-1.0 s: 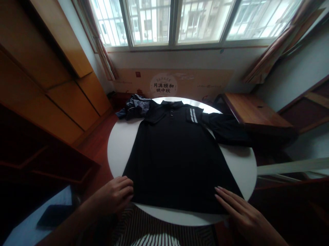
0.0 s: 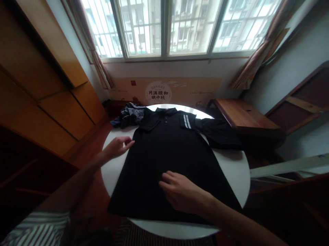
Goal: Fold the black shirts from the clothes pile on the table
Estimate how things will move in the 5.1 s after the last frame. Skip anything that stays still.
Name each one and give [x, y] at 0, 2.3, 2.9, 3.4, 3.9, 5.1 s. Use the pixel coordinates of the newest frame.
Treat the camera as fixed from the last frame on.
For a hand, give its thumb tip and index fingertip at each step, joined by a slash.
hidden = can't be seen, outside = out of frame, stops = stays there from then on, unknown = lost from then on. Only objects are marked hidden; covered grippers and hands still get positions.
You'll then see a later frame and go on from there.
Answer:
black polo shirt with white sleeve stripes: [169, 157] [191, 160] [190, 159] [174, 155] [174, 151] [166, 159]
left hand: [133, 142]/[131, 146] [190, 108]/[192, 106] [174, 118]/[170, 116] [159, 114]/[156, 112] [174, 154]/[169, 154] [137, 207]/[131, 209]
right hand: [167, 193]/[164, 192] [224, 200]/[229, 210] [234, 200]/[237, 188] [209, 199]/[204, 186] [200, 192]/[197, 176] [188, 180]/[194, 187]

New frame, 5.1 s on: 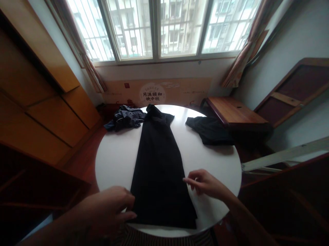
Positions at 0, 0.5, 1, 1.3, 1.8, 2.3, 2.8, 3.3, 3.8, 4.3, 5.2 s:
black polo shirt with white sleeve stripes: [160, 159] [159, 160] [160, 158] [161, 158] [163, 157] [159, 159] [159, 159] [159, 159] [159, 160] [161, 150] [161, 136]
left hand: [133, 209]/[127, 212] [169, 116]/[166, 115] [168, 112]/[166, 111] [167, 114]/[166, 116] [163, 124]/[165, 123] [151, 132]/[155, 128] [151, 132]/[154, 128] [127, 192]/[137, 200] [131, 201]/[138, 203] [137, 143]/[141, 144] [150, 116]/[151, 114]
right hand: [182, 178]/[190, 184] [169, 137]/[170, 132] [168, 137]/[170, 132] [171, 136]/[172, 137] [164, 145]/[163, 137] [152, 146]/[151, 140] outside/[139, 220] [193, 194]/[177, 195] [197, 213]/[184, 210] [190, 153]/[180, 150] [165, 126]/[165, 122]

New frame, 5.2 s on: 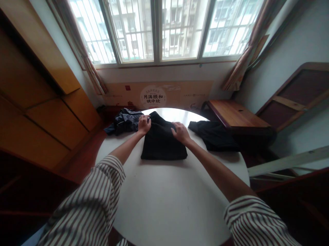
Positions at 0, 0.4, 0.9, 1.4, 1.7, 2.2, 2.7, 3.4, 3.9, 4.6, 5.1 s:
black polo shirt with white sleeve stripes: [163, 141] [165, 142] [165, 142] [165, 142] [165, 142] [165, 142] [166, 141] [165, 140] [168, 143] [167, 151] [167, 152]
left hand: [152, 120]/[153, 118] [162, 133]/[166, 129] [173, 132]/[174, 128] [175, 131]/[177, 127] [165, 124]/[168, 124] [154, 132]/[149, 133] [153, 130]/[152, 132] [152, 129]/[149, 127] [149, 139]/[149, 127] [152, 143]/[148, 137] [157, 143]/[157, 138]
right hand: [168, 131]/[168, 126] [164, 155]/[163, 145] [158, 170]/[154, 156] [156, 174]/[151, 160] [173, 143]/[171, 146] [178, 131]/[182, 133] [174, 132]/[176, 133] [174, 134]/[178, 128] [188, 139]/[190, 123] [181, 146]/[182, 133] [175, 145]/[173, 138]

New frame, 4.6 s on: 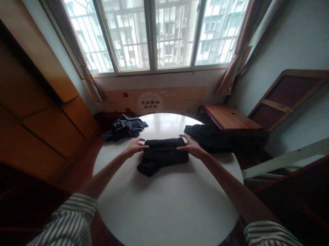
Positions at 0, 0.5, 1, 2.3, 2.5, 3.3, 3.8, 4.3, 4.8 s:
black polo shirt with white sleeve stripes: [163, 154] [163, 155] [165, 157] [167, 153] [167, 153] [166, 150] [166, 148] [160, 162] [160, 169]
left hand: [149, 147]/[145, 142] [154, 148]/[154, 142] [153, 151]/[155, 145] [151, 151]/[150, 148] [152, 144]/[150, 142] [151, 144]/[152, 141] [147, 162]/[156, 157] [162, 133]/[165, 127] [162, 148]/[162, 145]
right hand: [176, 149]/[178, 136] [171, 148]/[169, 141] [178, 152]/[174, 145] [181, 151]/[182, 147] [183, 145]/[184, 145] [161, 174]/[156, 158] [163, 164]/[158, 156] [167, 156]/[164, 145] [170, 174]/[167, 161]

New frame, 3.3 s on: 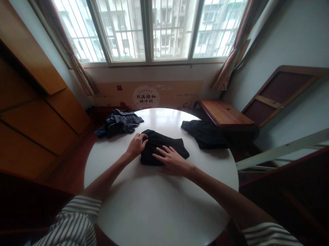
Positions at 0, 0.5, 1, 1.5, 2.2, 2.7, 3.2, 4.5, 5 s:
black polo shirt with white sleeve stripes: [163, 147] [163, 145] [158, 162] [157, 168] [162, 162] [204, 125] [206, 129] stops
gray garment with white piping: [122, 122] [122, 122] [122, 122] [122, 122] [122, 122] [122, 122] [122, 122] hidden [129, 129]
left hand: [147, 140]/[148, 137] [143, 160]/[153, 153] [159, 130]/[162, 123] [159, 145]/[159, 142] [160, 141]/[160, 139] [200, 110]/[198, 109] [213, 138]/[208, 131] unknown
right hand: [158, 172]/[152, 155] [159, 161]/[154, 153] [164, 154]/[161, 143] [167, 173]/[164, 158] [173, 166]/[172, 154] [216, 131]/[216, 125] [213, 124]/[214, 122] [162, 149]/[164, 154] [162, 154]/[170, 130]

